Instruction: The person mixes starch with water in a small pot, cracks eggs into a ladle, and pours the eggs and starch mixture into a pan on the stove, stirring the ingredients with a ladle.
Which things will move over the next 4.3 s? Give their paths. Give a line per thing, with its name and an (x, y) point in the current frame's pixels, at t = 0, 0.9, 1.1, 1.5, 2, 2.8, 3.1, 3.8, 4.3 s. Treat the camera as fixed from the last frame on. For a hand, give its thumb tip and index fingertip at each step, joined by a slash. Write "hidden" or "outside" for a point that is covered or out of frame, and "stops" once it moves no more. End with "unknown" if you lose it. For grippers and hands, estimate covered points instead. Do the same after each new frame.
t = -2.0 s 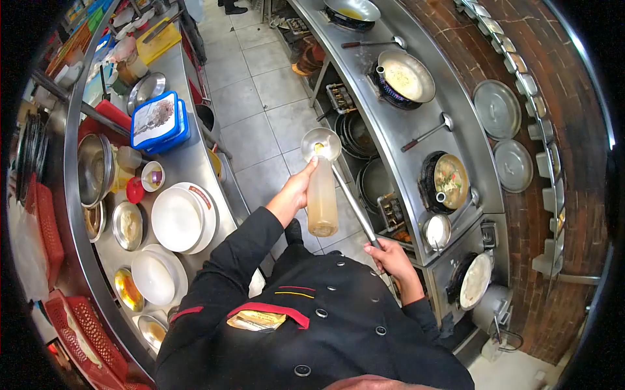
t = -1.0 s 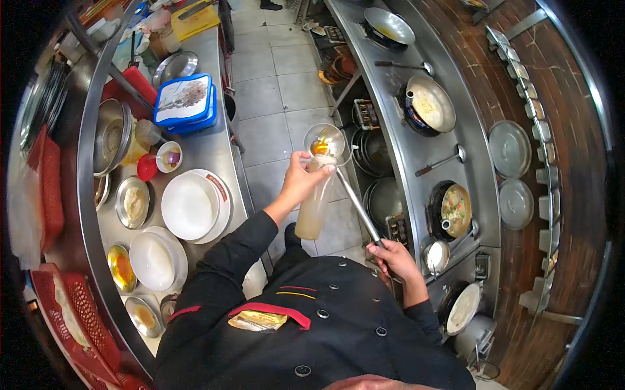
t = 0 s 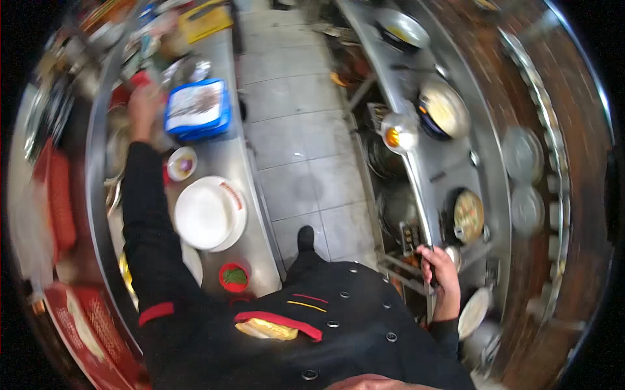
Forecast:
translucent squeeze bottle: (152, 97) hidden hidden hidden hidden hidden hidden (152, 161) (152, 161)
long steel ladle with dark grip: (415, 190) (488, 333) (487, 339) (471, 343) (470, 347) (470, 334) (477, 331) hidden hidden
left hand: (158, 92)/(154, 88) (345, 148)/(360, 128) (359, 205)/(354, 204) (355, 286)/(348, 285) (357, 315)/(353, 311) (357, 324)/(355, 319) (357, 339)/(353, 334) (314, 359)/(304, 351) outside/(292, 384)
right hand: (425, 250)/(420, 252) (471, 344)/(467, 347) (463, 355)/(466, 356) (452, 358)/(454, 358) (460, 356)/(457, 359) (452, 351)/(457, 349) (471, 328)/(474, 324) (377, 356)/(365, 358) unknown

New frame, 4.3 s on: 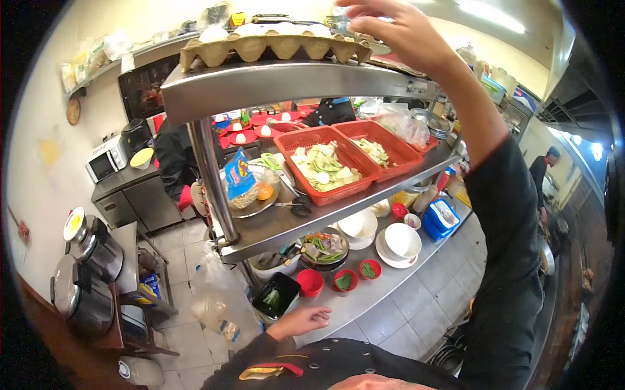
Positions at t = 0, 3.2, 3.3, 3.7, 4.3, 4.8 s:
white egg: hidden (378, 352) (369, 364) outside hidden hidden
white egg: hidden (382, 364) (370, 377) outside hidden hidden
left hand: (327, 325)/(330, 313) (221, 30)/(225, 25) (218, 21)/(224, 17) (236, 288)/(283, 269) outside outside
right hand: (354, 22)/(343, 5) (386, 346)/(381, 343) (377, 359)/(372, 356) outside unknown

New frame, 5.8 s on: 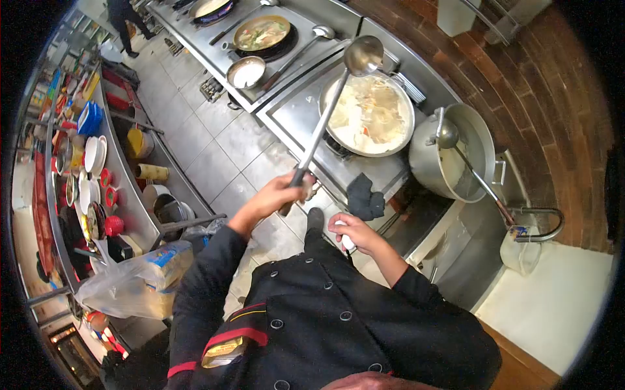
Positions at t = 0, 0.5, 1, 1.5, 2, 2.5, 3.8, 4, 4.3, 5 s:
long steel ladle with dark grip: (328, 112) (178, 277) (181, 357) (178, 367) (239, 322) (227, 326) (174, 344) (172, 347) (173, 353) (196, 353)
white egg: (339, 224) (265, 265) (188, 289) (162, 272) hidden hidden (171, 290) (169, 285) (171, 286) (182, 303)
white egg: (348, 242) (280, 271) (217, 276) (175, 276) (194, 259) (210, 246) hidden hidden hidden hidden
pair of white eggs: (307, 185) (226, 303) (229, 366) (229, 374) (264, 335) (262, 339) (225, 359) (223, 362) (226, 362) (240, 350)
dark red round plate: hidden (212, 249) (212, 249) (212, 249) (213, 242) (203, 252) (133, 226) stops
left hand: (307, 192)/(306, 191) (231, 311)/(234, 302) (228, 370)/(232, 367) (230, 380)/(233, 379) (268, 341)/(268, 340) (266, 343)/(266, 342) (224, 362)/(227, 362) (222, 366)/(226, 366) (226, 366)/(228, 364) (236, 352)/(242, 344)
right hand: (330, 228)/(330, 227) (267, 270)/(262, 265) (193, 298)/(187, 288) (166, 279)/(164, 276) (218, 256)/(219, 246) (196, 245)/(199, 242) (172, 292)/(166, 283) (175, 293)/(166, 285) (175, 293)/(168, 285) (183, 307)/(179, 298)

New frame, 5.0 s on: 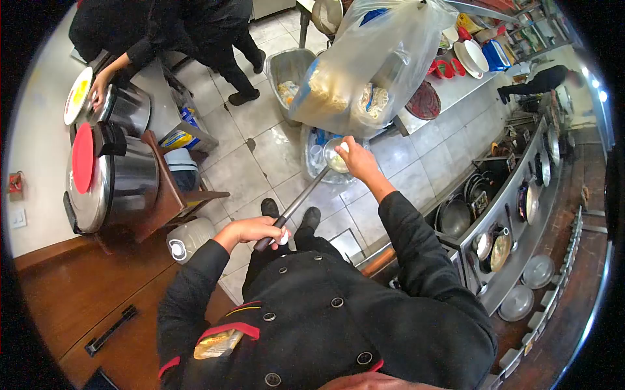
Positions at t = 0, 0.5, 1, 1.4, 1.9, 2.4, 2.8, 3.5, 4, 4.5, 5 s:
long steel ladle with dark grip: (308, 191) (296, 190) (292, 189) (306, 188) (306, 195) (299, 190) (292, 183) (320, 180) (336, 194) (354, 188) (356, 180)
white egg: (343, 148) (354, 139) hidden hidden hidden hidden hidden hidden hidden hidden hidden
white egg: hidden hidden (365, 164) (374, 155) (350, 148) (345, 143) (353, 148) hidden hidden hidden hidden
pair of white eggs: (282, 237) (269, 237) (257, 247) (265, 249) (278, 242) (272, 235) (255, 228) (279, 234) (307, 250) (343, 269) (345, 257)
left hand: (284, 235)/(289, 239) (270, 236)/(275, 239) (252, 249)/(253, 250) (255, 255)/(261, 254) (277, 243)/(285, 244) (273, 234)/(279, 238) (253, 226)/(260, 230) (275, 242)/(273, 240) (316, 276)/(316, 271) (345, 282)/(342, 271) (338, 275)/(338, 269)
right hand: (338, 149)/(347, 143) (345, 140)/(356, 133) (359, 163)/(360, 163) (366, 156)/(376, 147) (347, 151)/(353, 142) (341, 147)/(347, 140) (351, 150)/(365, 135) (451, 72)/(452, 68) (449, 37)/(448, 33) outside (519, 7)/(519, 8)

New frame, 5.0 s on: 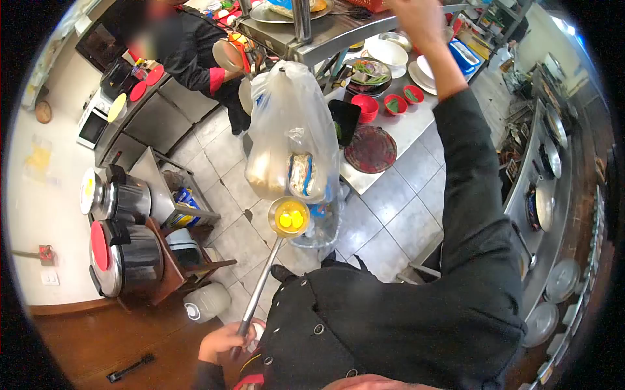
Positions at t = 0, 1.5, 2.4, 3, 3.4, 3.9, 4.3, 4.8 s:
long steel ladle with dark grip: (267, 270) (395, 385) outside (455, 384) (453, 383) (451, 388) (447, 388) (444, 389)
pair of white eggs: (256, 331) (352, 379) (425, 387) (438, 379) (434, 377) (430, 383) (427, 383) (424, 385)
small metal spoon: hidden (418, 382) (444, 388) (446, 386) (445, 383) (440, 383) stops
left hand: (246, 344)/(252, 340) (355, 378)/(354, 373) (432, 387)/(422, 386) (444, 380)/(435, 380) (441, 377)/(432, 377) (437, 382)/(431, 382) (433, 381)/(426, 381) (430, 387)/(419, 386)
right hand: outside outside/(417, 388) outside outside/(441, 388) outside/(442, 388) outside/(438, 387) stops

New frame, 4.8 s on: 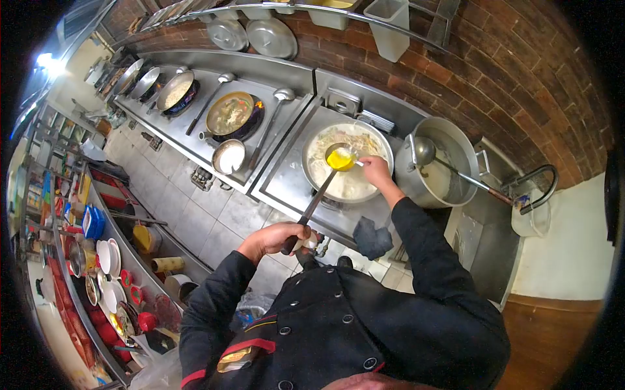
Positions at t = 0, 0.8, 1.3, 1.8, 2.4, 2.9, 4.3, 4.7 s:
long steel ladle with dark grip: (320, 192) (323, 196) (338, 178) (329, 181) (334, 198) (251, 313) (225, 368) (222, 368)
pair of white eggs: (309, 241) (312, 242) (328, 220) hidden hidden (272, 352) outside (263, 382)
small metal spoon: (352, 159) (353, 161) (373, 145) (386, 151) (383, 164) (336, 181) hidden hidden
left hand: (306, 235)/(317, 239) (310, 236)/(319, 242) (330, 209)/(334, 217) (323, 221)/(319, 228) (330, 250)/(312, 250) (267, 356)/(275, 348) outside/(265, 389) outside/(267, 387)
right hand: (363, 167)/(359, 164) (367, 173)/(361, 164) (385, 161)/(381, 150) (397, 170)/(394, 156) (395, 184)/(391, 173) (347, 193)/(346, 186) (249, 344)/(257, 345) (254, 372)/(257, 382)

